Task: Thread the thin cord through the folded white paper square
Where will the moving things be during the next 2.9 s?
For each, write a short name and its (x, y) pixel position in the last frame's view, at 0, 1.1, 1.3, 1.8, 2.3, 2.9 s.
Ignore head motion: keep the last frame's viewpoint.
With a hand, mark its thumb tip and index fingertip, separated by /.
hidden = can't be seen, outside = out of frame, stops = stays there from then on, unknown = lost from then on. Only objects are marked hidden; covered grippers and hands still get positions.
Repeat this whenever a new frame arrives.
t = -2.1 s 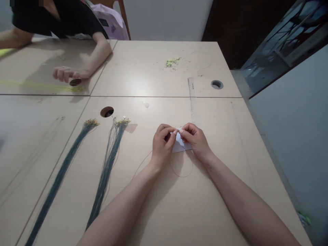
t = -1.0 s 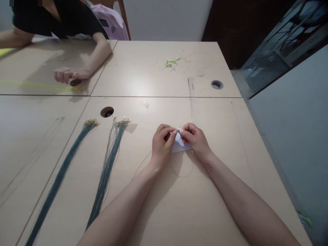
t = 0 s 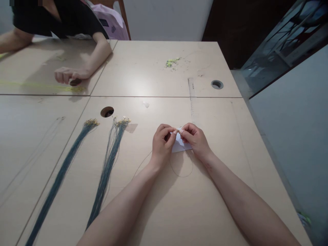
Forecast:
thin dark cord with metal hook: (174, 172) (174, 172) (174, 173) (174, 173) (173, 177) (172, 184)
left hand: (177, 132)/(179, 134) (177, 131)/(178, 134) (177, 131)/(178, 134) (176, 131)/(177, 134) (173, 131)/(173, 134) (174, 136)/(173, 140)

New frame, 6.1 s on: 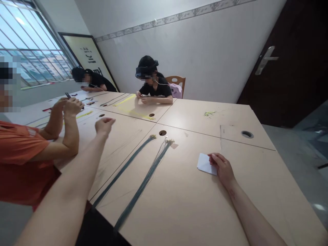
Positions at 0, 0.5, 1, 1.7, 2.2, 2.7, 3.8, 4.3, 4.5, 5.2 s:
thin dark cord with metal hook: (88, 163) (104, 158) (106, 156) (105, 156) hidden hidden hidden hidden hidden hidden
left hand: (116, 119)/(113, 120) (142, 129)/(141, 130) (142, 129)/(142, 130) (140, 130)/(141, 127) (161, 133)/(162, 133) (171, 136)/(171, 136) (164, 138)/(164, 138) (163, 138)/(163, 139) (164, 136)/(164, 136) (167, 134)/(165, 135)

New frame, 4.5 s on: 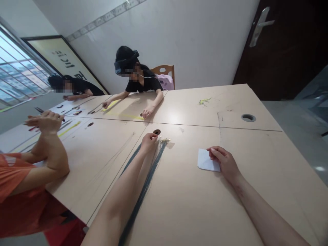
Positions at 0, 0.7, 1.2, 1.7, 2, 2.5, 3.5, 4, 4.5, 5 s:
thin dark cord with metal hook: (140, 179) (143, 175) (141, 177) (142, 172) (150, 160) (148, 145) (169, 197) (195, 195) (193, 192) (193, 192)
left hand: (157, 138)/(157, 138) (160, 135)/(159, 136) (158, 132)/(157, 134) (159, 125)/(158, 126) (160, 109)/(159, 111) (161, 22)/(162, 24) (209, 154)/(209, 157) (207, 145)/(207, 149) stops
right hand: (212, 150)/(208, 152) (212, 149)/(208, 152) (213, 150)/(208, 152) (212, 150)/(208, 152) (212, 150)/(207, 152) (212, 151)/(207, 153) (214, 152)/(211, 152) (213, 145)/(210, 145) (209, 149)/(207, 148) (210, 149)/(209, 150)

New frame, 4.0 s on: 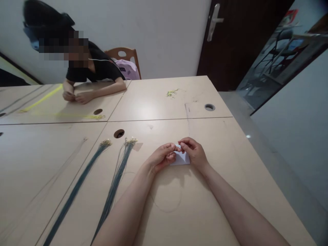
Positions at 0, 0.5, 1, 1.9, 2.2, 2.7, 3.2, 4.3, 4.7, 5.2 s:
clear plastic ruler: (189, 120) (189, 120) (189, 120) (189, 120) (189, 120) (189, 120) (189, 120) (185, 127) (185, 103) (200, 113)
thin dark cord with metal hook: (167, 210) (165, 209) (165, 208) (162, 201) (163, 202) (163, 203) (160, 206) (159, 204) (159, 204) (161, 202)
right hand: (182, 144)/(180, 144) (179, 150)/(176, 148) (180, 149)/(179, 151) (183, 145)/(182, 147) (183, 144)/(183, 145) (184, 144)/(183, 145) (191, 143)/(193, 137) (206, 144)/(205, 139) (192, 134)/(191, 135) (191, 135)/(192, 137)

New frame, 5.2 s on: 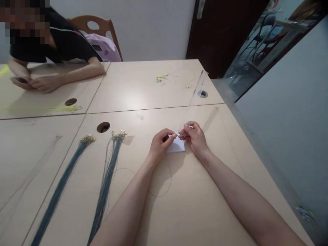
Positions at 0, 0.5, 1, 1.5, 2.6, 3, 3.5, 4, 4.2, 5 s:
clear plastic ruler: (194, 101) (190, 102) (188, 101) (187, 101) (185, 100) (189, 100) (186, 110) (186, 109) (183, 109) (183, 109)
right hand: (186, 125)/(186, 126) (185, 126)/(185, 127) (184, 126)/(184, 127) (184, 126)/(184, 127) (184, 126)/(184, 126) (189, 123)/(186, 123) (192, 126)/(190, 122) (191, 126)/(192, 121) (191, 126)/(191, 122) (179, 133)/(180, 135)

